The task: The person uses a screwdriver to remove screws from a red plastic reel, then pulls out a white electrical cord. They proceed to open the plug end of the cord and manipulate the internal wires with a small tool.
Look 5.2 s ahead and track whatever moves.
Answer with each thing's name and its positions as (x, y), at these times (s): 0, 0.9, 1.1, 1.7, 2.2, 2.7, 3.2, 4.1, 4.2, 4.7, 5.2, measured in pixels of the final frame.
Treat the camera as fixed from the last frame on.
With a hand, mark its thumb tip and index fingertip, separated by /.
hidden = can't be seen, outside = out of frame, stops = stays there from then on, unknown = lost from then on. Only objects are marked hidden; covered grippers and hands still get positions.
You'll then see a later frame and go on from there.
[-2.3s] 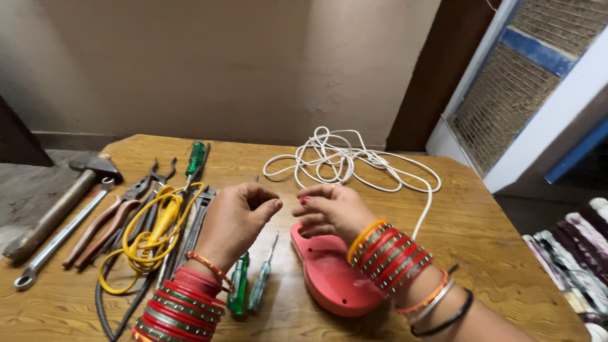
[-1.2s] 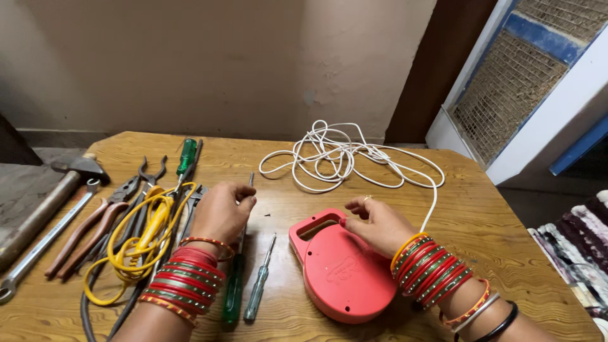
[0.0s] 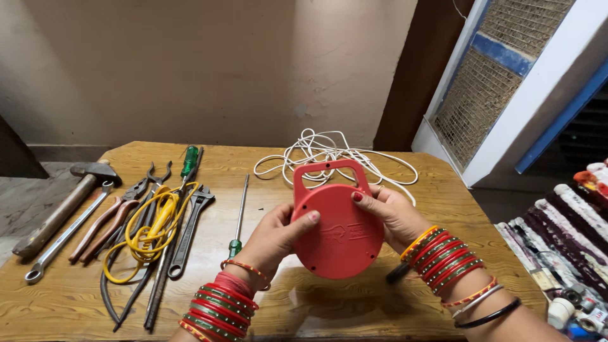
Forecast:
red plastic cord reel: (337, 226) (331, 244) (335, 246) (337, 255) (334, 262) (335, 260) (332, 248) (337, 246) (337, 247) (335, 252) (338, 252)
long green-handled screwdriver: (236, 242) (236, 242) (236, 242) (236, 242) (235, 244) (228, 209) (227, 190) (248, 179) (250, 172) (249, 165) (241, 179)
left hand: (315, 214)/(319, 211) (319, 225)/(319, 214) (322, 237)/(321, 213) (309, 234)/(305, 220) (239, 254)/(219, 239) (227, 217)/(230, 216) (223, 191)/(222, 183) (242, 143)/(230, 134) (239, 136)/(225, 128) (212, 151)/(196, 140) (206, 167)/(184, 151)
right hand: (360, 195)/(347, 190) (366, 201)/(358, 199) (364, 208)/(359, 203) (344, 204)/(345, 204) (341, 212)/(345, 214) (346, 214)/(348, 218) (358, 211)/(362, 215) (370, 209)/(363, 208) (369, 211)/(364, 210) (366, 209)/(361, 203) (369, 212)/(364, 201)

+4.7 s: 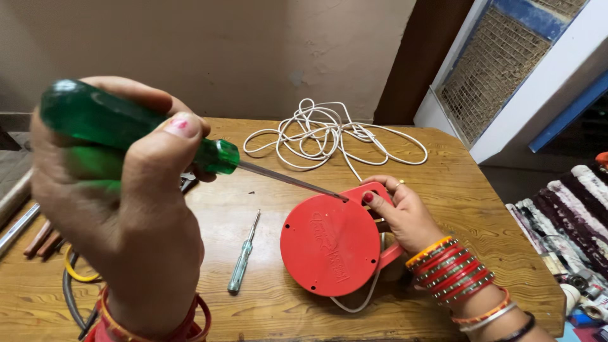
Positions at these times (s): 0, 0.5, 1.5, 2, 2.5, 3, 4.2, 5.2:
red plastic cord reel: (334, 243) (338, 245) (337, 239) (339, 234) (337, 230) (340, 223) stops
long green-handled screwdriver: (219, 157) (205, 182) (240, 183) hidden hidden (197, 271) (202, 284) (195, 267)
left hand: (173, 131)/(148, 115) (161, 155)/(125, 131) (259, 146)/(222, 108) (277, 179)/(262, 148) (245, 205)/(228, 212) (220, 227)/(197, 237) (193, 249)/(192, 243) (227, 223)/(171, 254)
right hand: (370, 197)/(365, 189) (375, 200)/(369, 188) (372, 194)/(368, 184) (369, 191)/(372, 184) (361, 181)/(363, 173) (358, 178)/(356, 173) stops

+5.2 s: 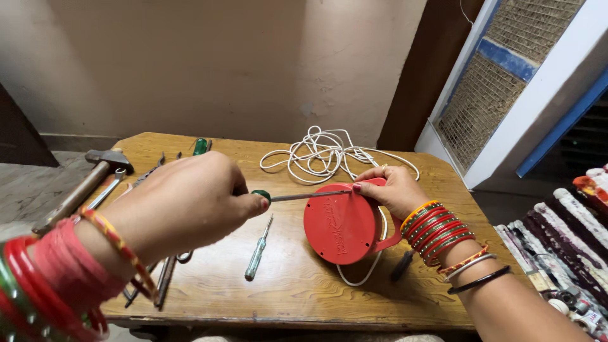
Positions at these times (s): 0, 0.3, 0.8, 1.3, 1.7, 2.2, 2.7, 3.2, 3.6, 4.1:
long green-handled screwdriver: (263, 199) (264, 200) (277, 201) (269, 199) (268, 199) (285, 199) (284, 204) (281, 205) (266, 205) (267, 202)
left hand: (260, 204)/(219, 225) (268, 211)/(239, 215) (251, 213)/(258, 188) (267, 206)/(238, 216) (256, 206)/(241, 205) (249, 220)/(249, 203) (253, 227)/(241, 222) (242, 227)/(240, 222) (267, 219)/(241, 221) (274, 213)/(255, 176)

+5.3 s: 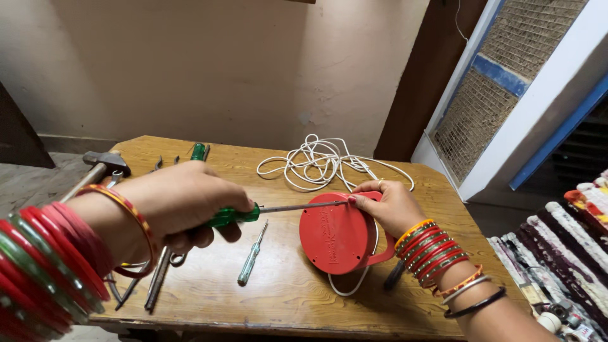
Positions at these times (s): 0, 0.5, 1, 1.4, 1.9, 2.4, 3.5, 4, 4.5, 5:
long green-handled screwdriver: (250, 212) (282, 208) (254, 210) (254, 218) (252, 211) (294, 209) (279, 213) (256, 215) (230, 218) (270, 217)
left hand: (251, 201)/(238, 226) (237, 232)/(227, 226) (257, 202)/(226, 233) (268, 235)/(259, 196) (246, 220)/(218, 226) (260, 215)/(222, 203) (265, 211)/(226, 231) (219, 234)/(209, 229) (238, 198)/(224, 231) (232, 249)/(224, 245)

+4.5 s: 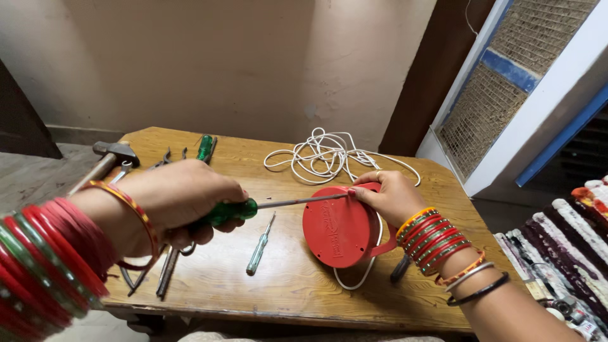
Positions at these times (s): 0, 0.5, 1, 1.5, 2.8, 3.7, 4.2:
long green-handled screwdriver: (247, 208) (285, 208) (252, 218) (279, 203) (261, 215) (280, 209) (244, 217)
left hand: (255, 189)/(241, 221) (249, 238)/(240, 234) (269, 202)/(248, 235) (240, 220)/(232, 219) (257, 230)/(224, 240) (241, 231)/(235, 224) (266, 201)/(240, 233)

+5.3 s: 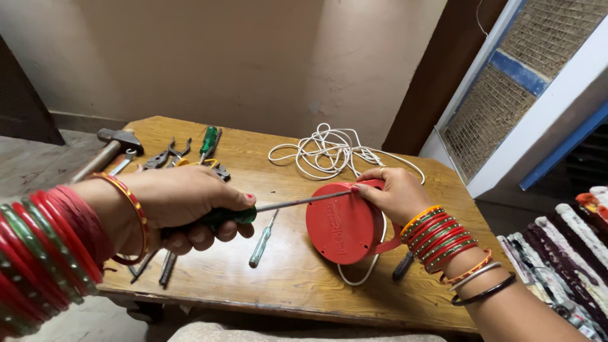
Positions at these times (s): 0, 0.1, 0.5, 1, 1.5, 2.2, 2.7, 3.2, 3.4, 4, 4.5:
long green-handled screwdriver: (246, 213) (245, 221) (280, 200) (243, 216) (286, 205) (252, 235) (265, 211) (253, 225) (256, 226) (271, 218) (250, 229)
left hand: (263, 197)/(247, 235) (265, 202)/(239, 241) (242, 221)/(230, 220) (261, 196)/(240, 235) (249, 232)/(240, 223) (273, 213)/(245, 253) (234, 229)/(227, 227) (266, 206)/(254, 241) (288, 245)/(255, 208) (263, 218)/(235, 252) (267, 245)/(253, 210)

